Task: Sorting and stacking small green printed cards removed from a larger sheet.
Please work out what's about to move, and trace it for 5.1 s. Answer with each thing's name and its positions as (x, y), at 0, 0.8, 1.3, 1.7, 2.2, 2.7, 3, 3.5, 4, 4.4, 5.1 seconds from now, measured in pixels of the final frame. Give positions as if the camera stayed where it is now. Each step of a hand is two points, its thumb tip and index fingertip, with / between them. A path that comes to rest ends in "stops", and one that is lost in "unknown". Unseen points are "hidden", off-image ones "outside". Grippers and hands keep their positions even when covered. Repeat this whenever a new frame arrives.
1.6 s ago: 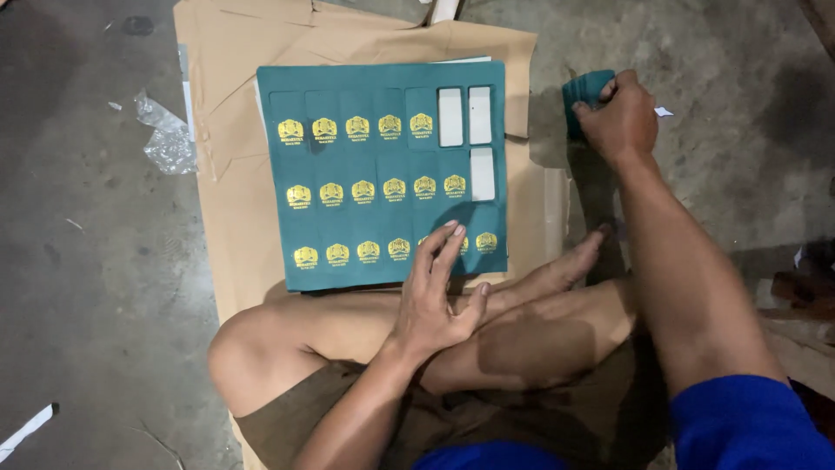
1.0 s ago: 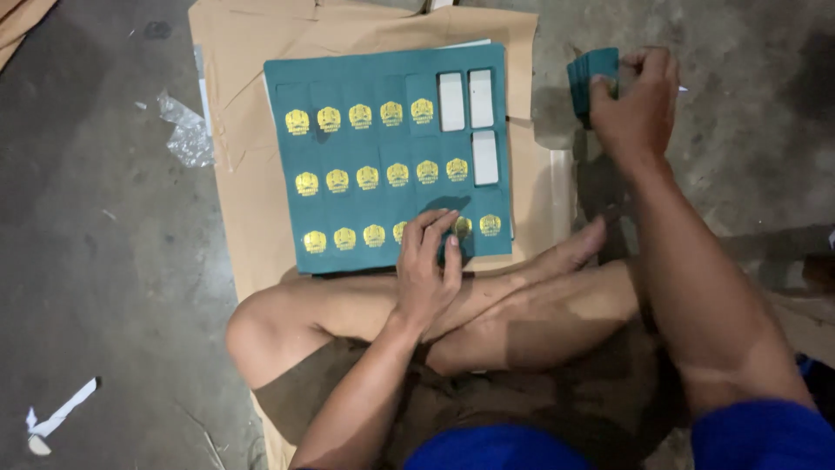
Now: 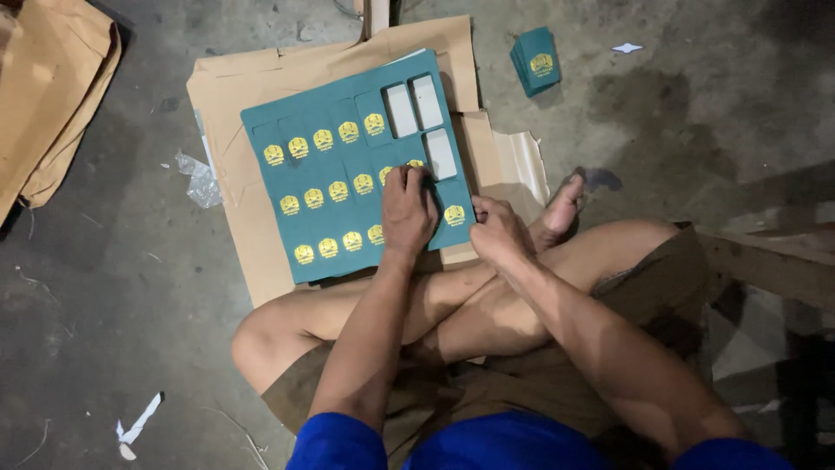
stack of small green cards: (451, 206) (451, 206) (449, 208) (448, 209) (448, 210) (438, 212) (438, 203) (452, 266) (458, 361) (475, 386) (462, 383)
left hand: (425, 190)/(425, 173) (418, 192)/(416, 169) (416, 188)/(415, 173) (415, 198)/(416, 176) (440, 180)/(421, 192) (439, 199)/(427, 192) (436, 187)/(427, 178) (412, 252)/(416, 239) (449, 330)/(459, 323) (444, 363)/(469, 390) (441, 374)/(442, 373)
right hand: (480, 226)/(472, 201) (443, 204)/(448, 198) (451, 178)/(452, 197) (455, 181)/(448, 187) (449, 180)/(442, 185) (453, 179)/(441, 188) (467, 185)/(468, 184) (458, 284)/(461, 255) (475, 387)/(466, 358) (503, 378)/(489, 362) (503, 381)/(483, 364)

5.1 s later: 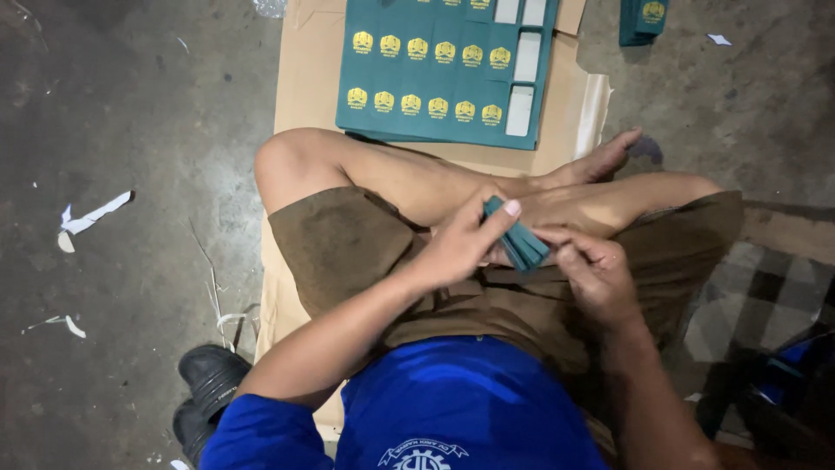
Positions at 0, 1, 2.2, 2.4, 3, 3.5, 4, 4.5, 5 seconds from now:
stack of small green cards: (517, 239) (508, 232) (517, 257) (514, 258) (518, 258) (519, 258) (516, 263) stops
left hand: (511, 212)/(505, 219) (490, 193)/(501, 208) (500, 217)/(517, 237) (501, 219)/(519, 238) (504, 219)/(520, 237) (505, 219)/(520, 236) (507, 223)/(519, 241) stops
right hand: (557, 246)/(535, 235) (541, 244)/(525, 227) (562, 254)/(544, 243) (562, 254)/(549, 242) (567, 255)/(547, 244) (568, 253)/(550, 250) (567, 255)/(548, 251) (566, 258)/(545, 259) (569, 258)/(546, 249)

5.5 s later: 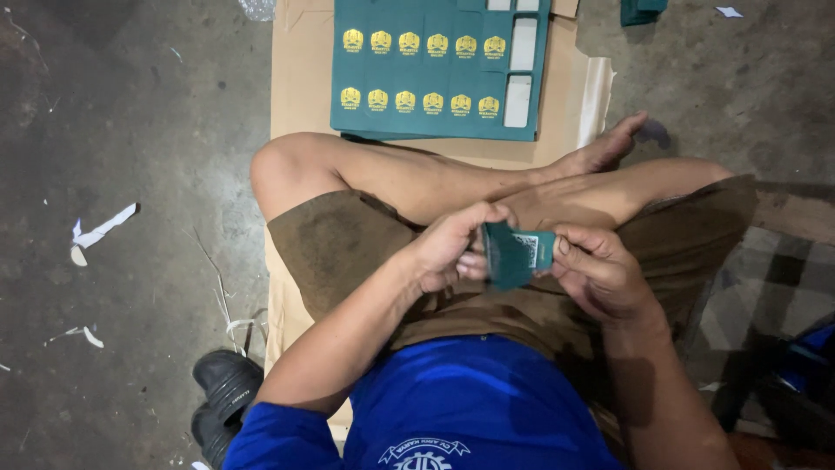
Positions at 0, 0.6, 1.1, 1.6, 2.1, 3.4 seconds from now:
stack of small green cards: (517, 253) (497, 223) (505, 158) outside outside outside
left hand: (494, 212)/(500, 232) (512, 219)/(506, 186) (514, 196)/(512, 101) (476, 129)/(458, 54) (477, 123)/(465, 59) (453, 13)/(451, 13)
right hand: (561, 246)/(537, 239) (503, 245)/(496, 229) (509, 187)/(516, 179) outside outside (476, 66)/(503, 38)

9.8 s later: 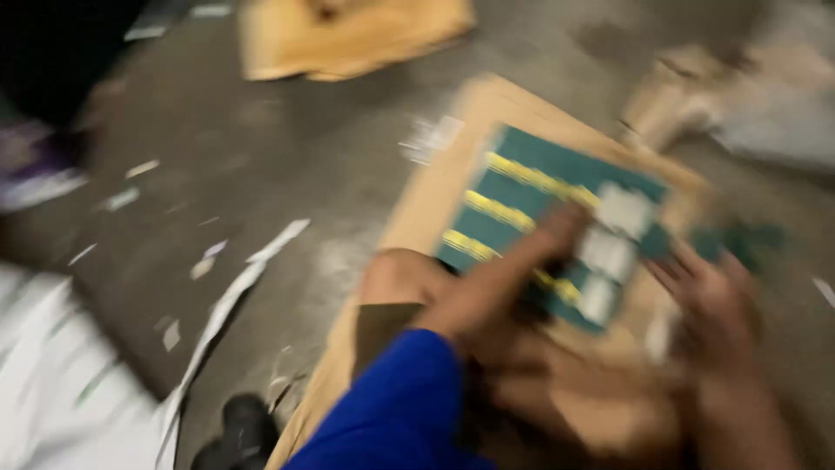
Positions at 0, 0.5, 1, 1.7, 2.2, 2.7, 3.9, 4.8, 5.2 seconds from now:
stack of small green cards: (656, 243) (668, 318) (604, 330) (600, 340) (609, 369) (609, 380) (620, 366) (597, 376) (589, 382)
left hand: (588, 227)/(591, 221) (651, 360)/(684, 282) (623, 317)/(596, 295) (609, 327)/(594, 308) (593, 317)/(606, 383) (593, 332)/(616, 392) (604, 318)/(609, 297) (587, 327)/(594, 354) (589, 342)/(595, 375)
right hand: (714, 249)/(682, 241) (646, 321)/(659, 313) (615, 381)/(641, 342) (612, 374)/(626, 347) (624, 390)/(622, 371) (645, 402)/(630, 391) (613, 367)/(634, 349) (636, 392)/(626, 377) (650, 403)/(632, 383)

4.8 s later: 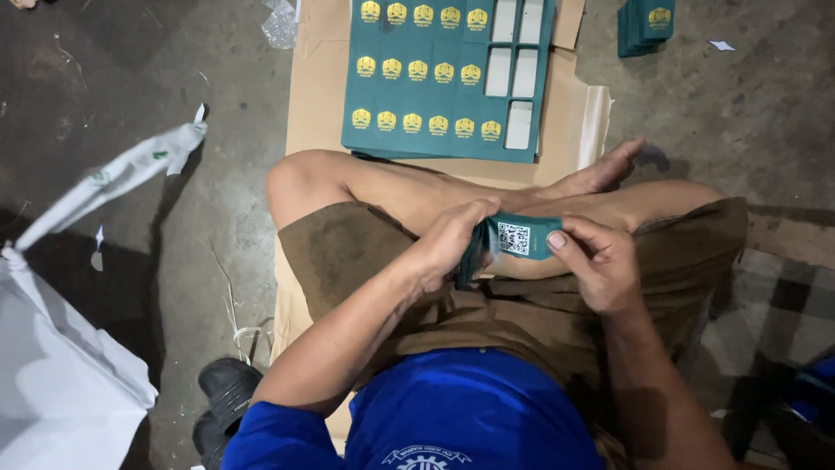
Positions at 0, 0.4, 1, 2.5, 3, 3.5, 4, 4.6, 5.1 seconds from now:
stack of small green cards: (514, 240) (509, 250) (511, 252) (504, 230) (527, 211) (539, 182) outside (690, 19) (687, 22)
left hand: (489, 197)/(506, 220) (497, 210)/(511, 241) (532, 204)/(601, 165) (524, 222)/(512, 200) (540, 250)/(572, 197) (554, 225)/(589, 180) (546, 165)/(530, 88) (520, 154)/(514, 104) (507, 146)/(504, 107)
right hand: (553, 240)/(542, 229) (568, 245)/(549, 233) (577, 245)/(554, 233) (507, 262)/(505, 247) (532, 239)/(527, 221) (538, 230)/(546, 202) (700, 22)/(742, 13) (677, 44)/(701, 22) (668, 58)/(692, 26)

